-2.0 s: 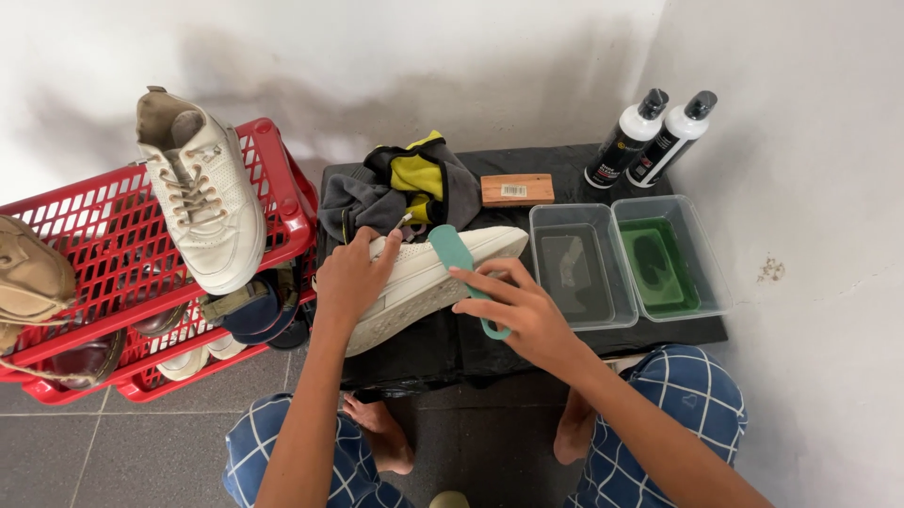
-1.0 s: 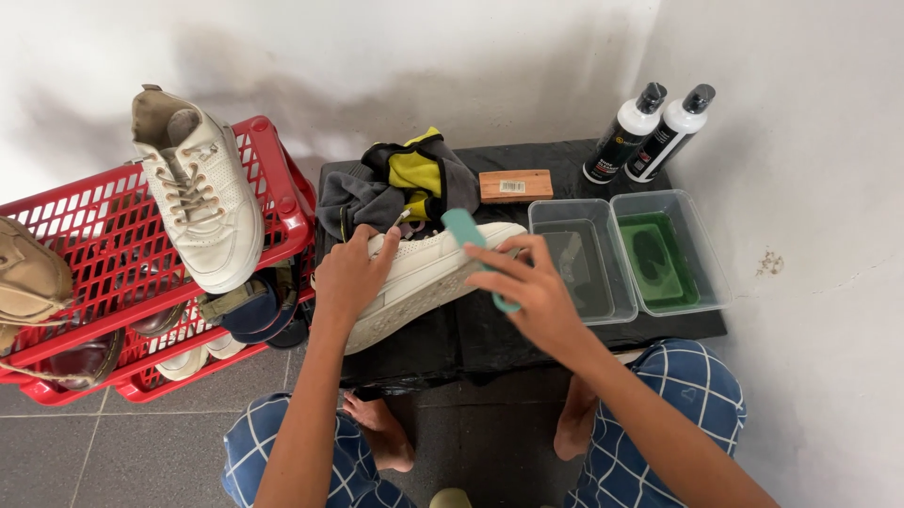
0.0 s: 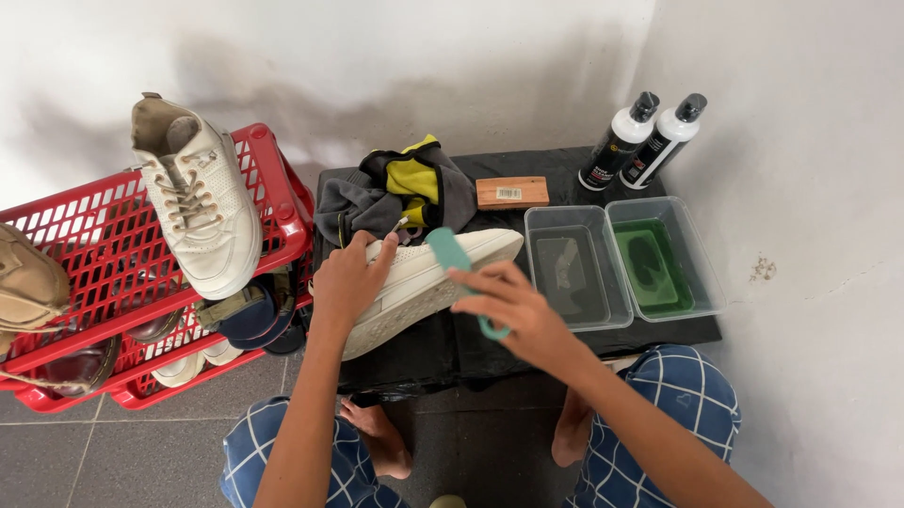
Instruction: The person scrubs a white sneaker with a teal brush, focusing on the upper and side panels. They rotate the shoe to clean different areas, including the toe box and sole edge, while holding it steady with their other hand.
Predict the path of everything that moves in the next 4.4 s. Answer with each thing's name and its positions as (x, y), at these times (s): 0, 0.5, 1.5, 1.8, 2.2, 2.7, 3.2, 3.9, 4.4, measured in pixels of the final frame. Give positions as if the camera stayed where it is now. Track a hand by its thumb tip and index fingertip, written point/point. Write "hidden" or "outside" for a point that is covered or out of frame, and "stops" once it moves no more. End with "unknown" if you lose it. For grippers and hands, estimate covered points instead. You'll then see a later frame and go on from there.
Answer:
teal brush: (466, 279) (483, 276) (458, 305) (481, 274) (488, 266) (495, 260) (506, 257) (476, 277) (489, 269)
right hand: (480, 318)/(451, 306) (472, 287)/(464, 276) (455, 318)/(442, 302) (479, 283)/(462, 265) (484, 272)/(472, 253) (494, 268)/(482, 253) (500, 260)/(489, 242) (474, 287)/(461, 272) (486, 278)/(471, 260)

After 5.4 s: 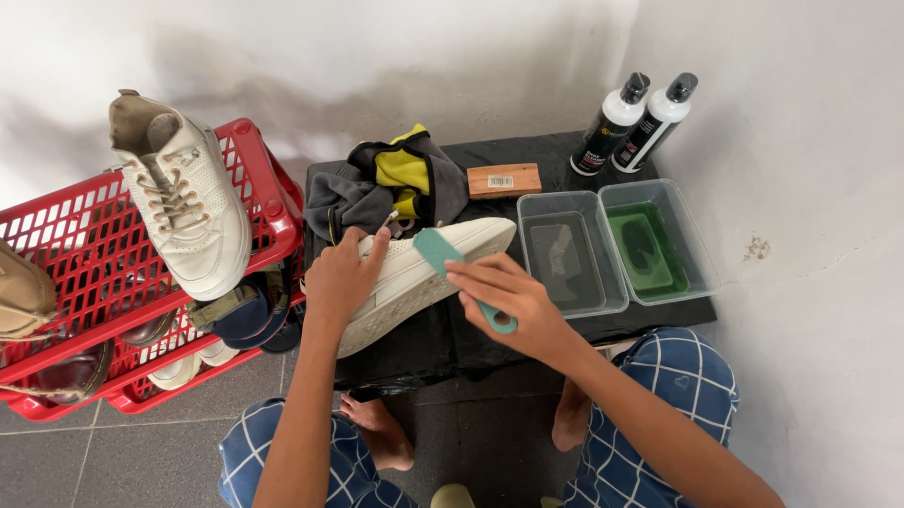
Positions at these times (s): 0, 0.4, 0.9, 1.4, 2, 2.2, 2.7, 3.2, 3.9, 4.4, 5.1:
teal brush: (463, 279) (489, 257) (486, 263) (427, 295) (463, 264) (454, 281) (469, 270) (484, 253) (434, 304) (455, 275) (449, 287)
right hand: (462, 292)/(444, 276) (485, 268)/(473, 252) (485, 274)/(474, 260) (426, 304)/(406, 288) (461, 278)/(447, 266) (449, 294)/(434, 283) (466, 281)/(454, 271) (479, 263)/(467, 248) (435, 316)/(416, 306) (454, 287)/(439, 276) (448, 301)/(431, 291)

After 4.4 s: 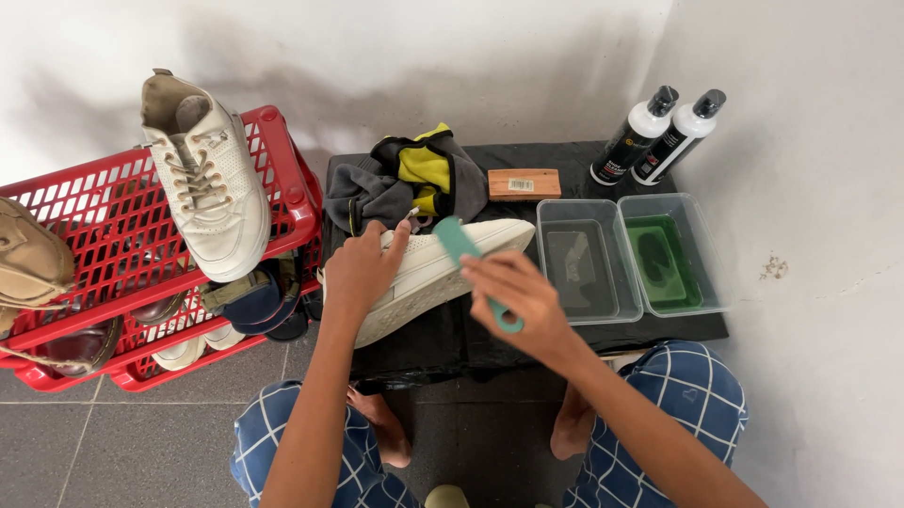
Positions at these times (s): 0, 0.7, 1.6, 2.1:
teal brush: (476, 272) (470, 284) (494, 268) (492, 272)
right hand: (474, 284)/(461, 272) (468, 297)/(452, 286) (494, 282)/(479, 270) (492, 293)/(478, 271)

